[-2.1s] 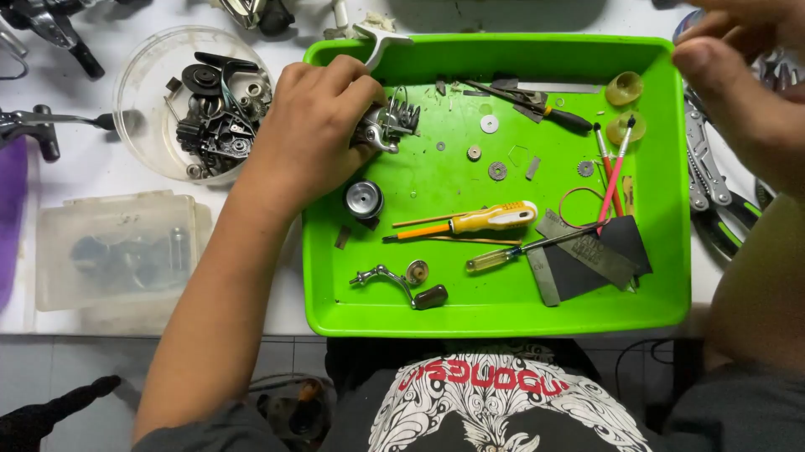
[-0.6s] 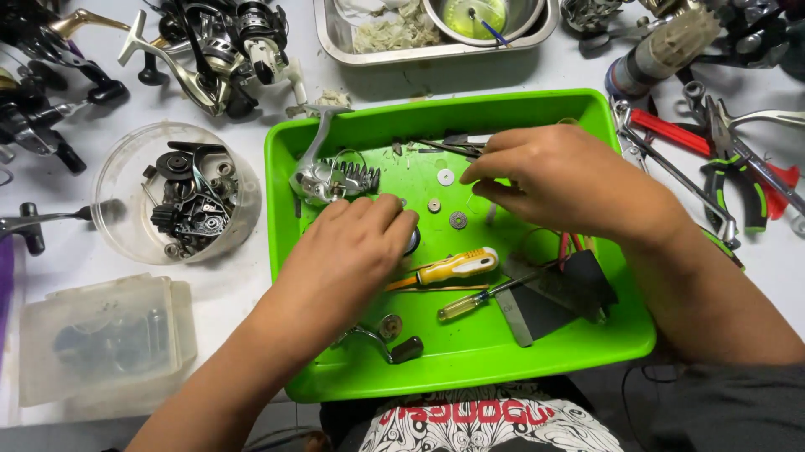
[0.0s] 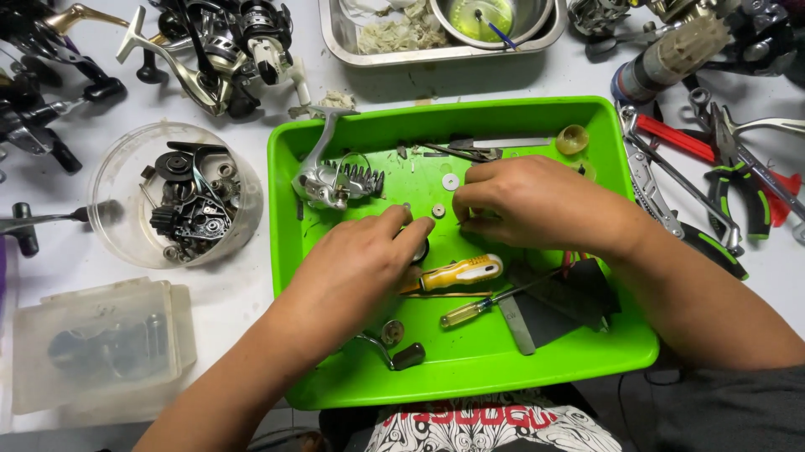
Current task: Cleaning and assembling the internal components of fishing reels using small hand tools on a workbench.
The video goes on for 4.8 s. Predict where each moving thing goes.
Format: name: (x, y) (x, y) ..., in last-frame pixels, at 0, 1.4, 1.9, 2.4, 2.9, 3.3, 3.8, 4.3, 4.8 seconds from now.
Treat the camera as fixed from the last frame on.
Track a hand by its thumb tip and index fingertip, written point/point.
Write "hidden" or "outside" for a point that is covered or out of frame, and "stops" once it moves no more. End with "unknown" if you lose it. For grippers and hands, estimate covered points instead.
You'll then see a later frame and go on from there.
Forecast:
small round metal gear: (463, 218) hidden outside hidden hidden hidden outside outside outside
small blue-handled brush: (497, 31) (497, 31) (497, 31) (513, 12) outside outside outside outside outside
left hand: (410, 268)/(419, 232) (486, 5)/outside outside outside outside (461, 18)/(474, 3) outside outside outside
right hand: (470, 225)/(471, 219) outside outside outside/(482, 12) outside outside outside outside outside

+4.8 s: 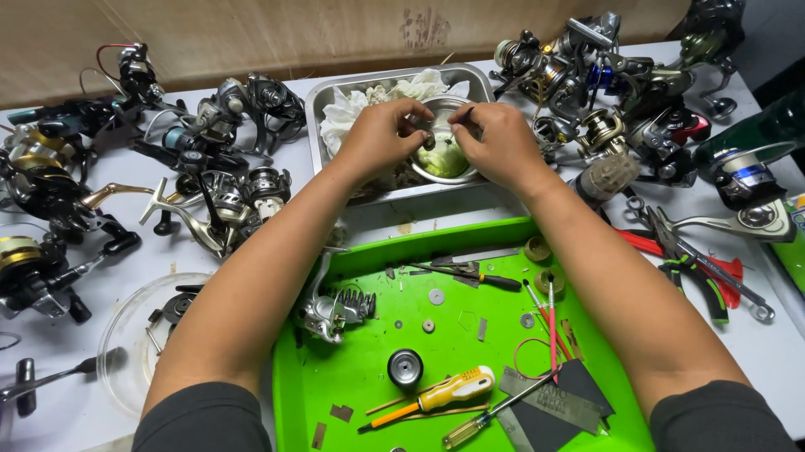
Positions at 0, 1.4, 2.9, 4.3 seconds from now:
small round metal gear: (428, 141) (424, 117) (423, 120) (424, 125)
small blue-handled brush: (460, 121) (468, 116) (467, 123) (473, 111)
left hand: (424, 136)/(432, 122) (427, 126)/(431, 108) stops
right hand: (454, 127)/(449, 124) (455, 122)/(451, 118) (459, 128)/(454, 127) (460, 113)/(458, 109)

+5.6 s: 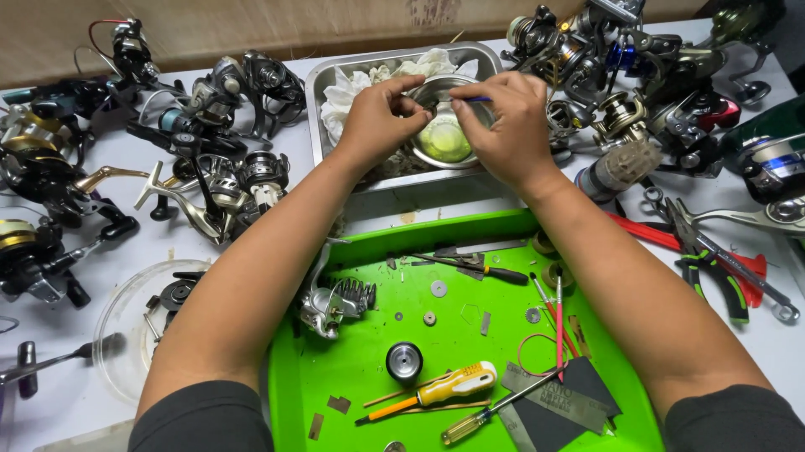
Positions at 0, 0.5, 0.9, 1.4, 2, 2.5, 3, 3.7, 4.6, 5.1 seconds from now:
left hand: (427, 114)/(424, 77) (426, 114)/(425, 78) (427, 114)/(426, 79) (423, 111)/(434, 99) stops
right hand: (454, 102)/(452, 95) (453, 107)/(451, 99) (453, 106)/(452, 97) (470, 118)/(466, 120) (450, 108)/(447, 99) (447, 112)/(445, 102) (470, 105)/(466, 104) (472, 97)/(468, 99) (457, 103)/(453, 96) (457, 101)/(451, 94)

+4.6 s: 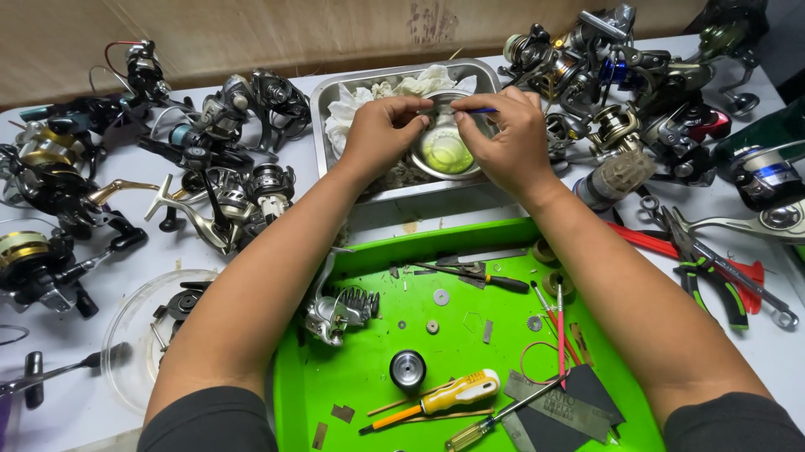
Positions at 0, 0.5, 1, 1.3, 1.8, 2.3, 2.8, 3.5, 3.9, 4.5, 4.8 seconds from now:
right hand: (457, 115)/(453, 109) (457, 114)/(451, 107) (456, 115)/(451, 110) (450, 127)/(444, 124) (470, 122)/(464, 123) (474, 121)/(469, 126) (458, 128)/(452, 127) (456, 112)/(454, 109) (454, 119)/(451, 118) (471, 118)/(469, 121) (469, 129)/(471, 136)

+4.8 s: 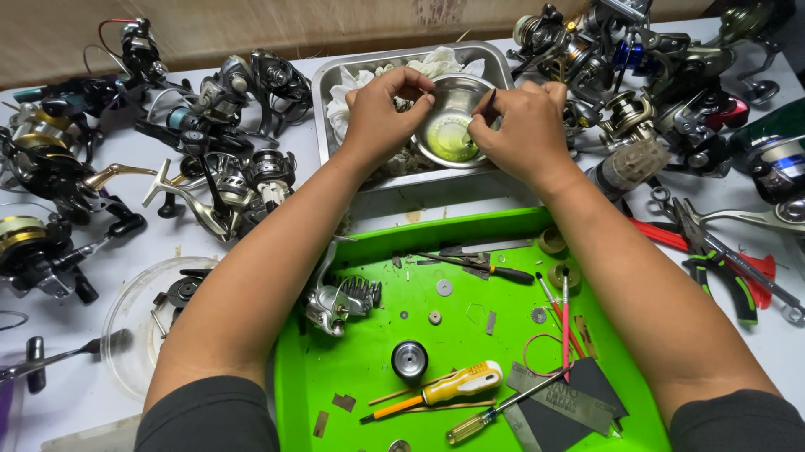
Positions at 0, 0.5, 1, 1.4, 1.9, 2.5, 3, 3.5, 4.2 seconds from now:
right hand: (476, 115)/(477, 123) (459, 103)/(457, 98) (465, 102)/(460, 98) (468, 97)/(465, 92) (460, 106)/(457, 104) (477, 95)/(471, 100) (480, 101)/(476, 109) (459, 116)/(454, 113) (462, 110)/(457, 109)

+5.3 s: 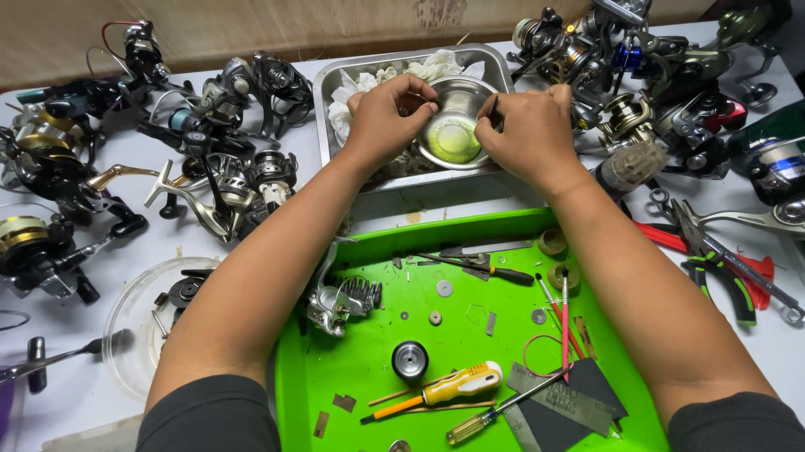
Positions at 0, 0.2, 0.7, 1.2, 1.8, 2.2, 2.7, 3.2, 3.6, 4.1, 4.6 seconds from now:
right hand: (483, 119)/(476, 121) (480, 116)/(476, 121) (476, 121)/(473, 121) (471, 103)/(467, 104) (464, 107)/(461, 103) (467, 110)/(463, 107) (465, 112)/(461, 109) (466, 107)/(462, 103) (464, 112)/(460, 109) (468, 125)/(468, 123) (465, 109)/(459, 106)

